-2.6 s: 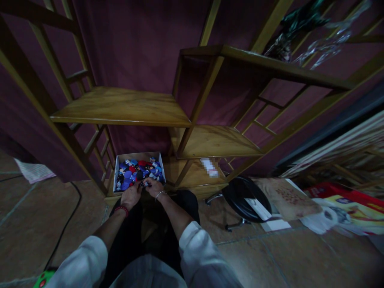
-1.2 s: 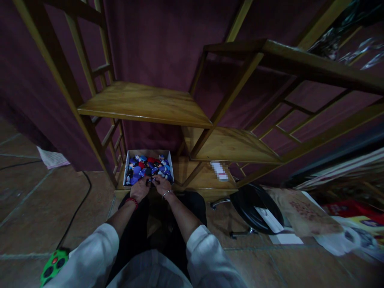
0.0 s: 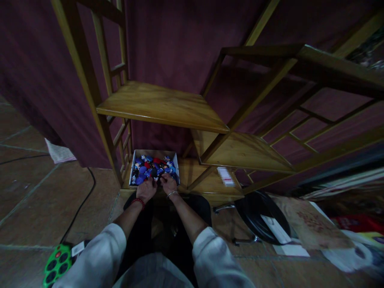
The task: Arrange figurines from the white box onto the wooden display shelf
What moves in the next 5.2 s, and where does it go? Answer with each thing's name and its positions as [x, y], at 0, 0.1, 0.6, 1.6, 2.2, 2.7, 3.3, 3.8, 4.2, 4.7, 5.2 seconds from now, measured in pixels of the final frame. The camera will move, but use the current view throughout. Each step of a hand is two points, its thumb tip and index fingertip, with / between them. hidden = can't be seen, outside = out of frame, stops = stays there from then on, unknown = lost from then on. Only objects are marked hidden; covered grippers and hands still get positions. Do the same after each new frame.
left hand: [155, 183]/[153, 182] [155, 184]/[152, 182] [154, 181]/[150, 177] [154, 180]/[155, 177] [147, 183]/[147, 178] [147, 185]/[145, 179] [146, 181]/[144, 176] [147, 177]/[145, 168] [146, 175]/[144, 166] [146, 176]/[145, 169] [152, 178]/[155, 168]

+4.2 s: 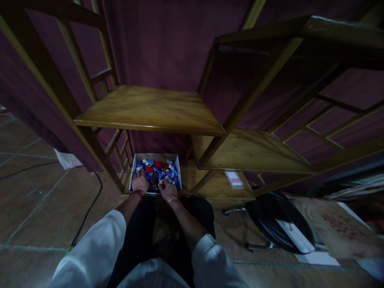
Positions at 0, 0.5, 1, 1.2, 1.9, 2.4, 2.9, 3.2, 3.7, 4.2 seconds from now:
left hand: [146, 180]/[144, 170] [146, 181]/[145, 174] [152, 182]/[155, 172] [152, 182]/[157, 174] [152, 181]/[156, 173] [151, 181]/[155, 174] [153, 180]/[155, 175] [154, 183]/[158, 176] [154, 182]/[158, 176] [153, 180]/[156, 176]

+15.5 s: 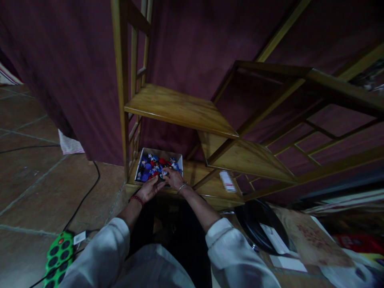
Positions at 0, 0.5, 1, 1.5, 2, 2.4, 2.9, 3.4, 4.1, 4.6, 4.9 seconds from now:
small white-headed figurine with dark round base: [164, 175] [164, 175] [164, 176] [163, 177] [163, 177] [164, 177] [165, 177] [171, 177] [183, 179] [196, 181] [206, 182]
left hand: [159, 177]/[159, 176] [159, 177]/[159, 177] [160, 179]/[160, 177] [160, 180]/[161, 178] [160, 181]/[162, 178] [160, 180]/[161, 178] [161, 180]/[161, 180] [167, 178]/[166, 178] [177, 180]/[178, 178] [189, 181]/[190, 178] [200, 184]/[201, 179]
right hand: [164, 177]/[161, 171] [164, 178]/[161, 172] [163, 178]/[161, 174] [163, 179]/[161, 176] [163, 181]/[160, 178] [165, 181]/[163, 173] [166, 184]/[167, 174] [172, 184]/[173, 175] [185, 187]/[187, 178] [199, 190]/[201, 180] [209, 193]/[211, 185]

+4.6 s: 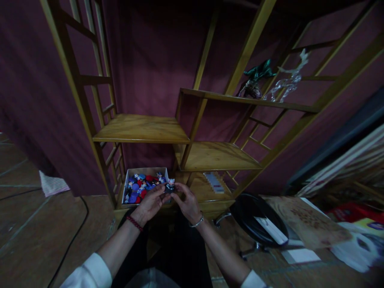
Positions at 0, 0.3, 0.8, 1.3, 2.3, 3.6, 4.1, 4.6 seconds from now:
small white-headed figurine with dark round base: [170, 186] [177, 186] [191, 184] [201, 177] [209, 162] [200, 146] [194, 145] [193, 144]
left hand: [164, 189]/[165, 185] [172, 188]/[173, 184] [187, 185]/[188, 181] [196, 179]/[196, 177] [208, 164]/[209, 161] [200, 157]/[202, 148] [200, 156]/[203, 149] [199, 155]/[195, 149]
right hand: [173, 195]/[174, 185] [181, 195]/[182, 187] [193, 193]/[195, 186] [204, 186]/[205, 180] [210, 168]/[211, 158] [200, 151]/[201, 145] [194, 150]/[195, 143] [194, 149]/[193, 144]

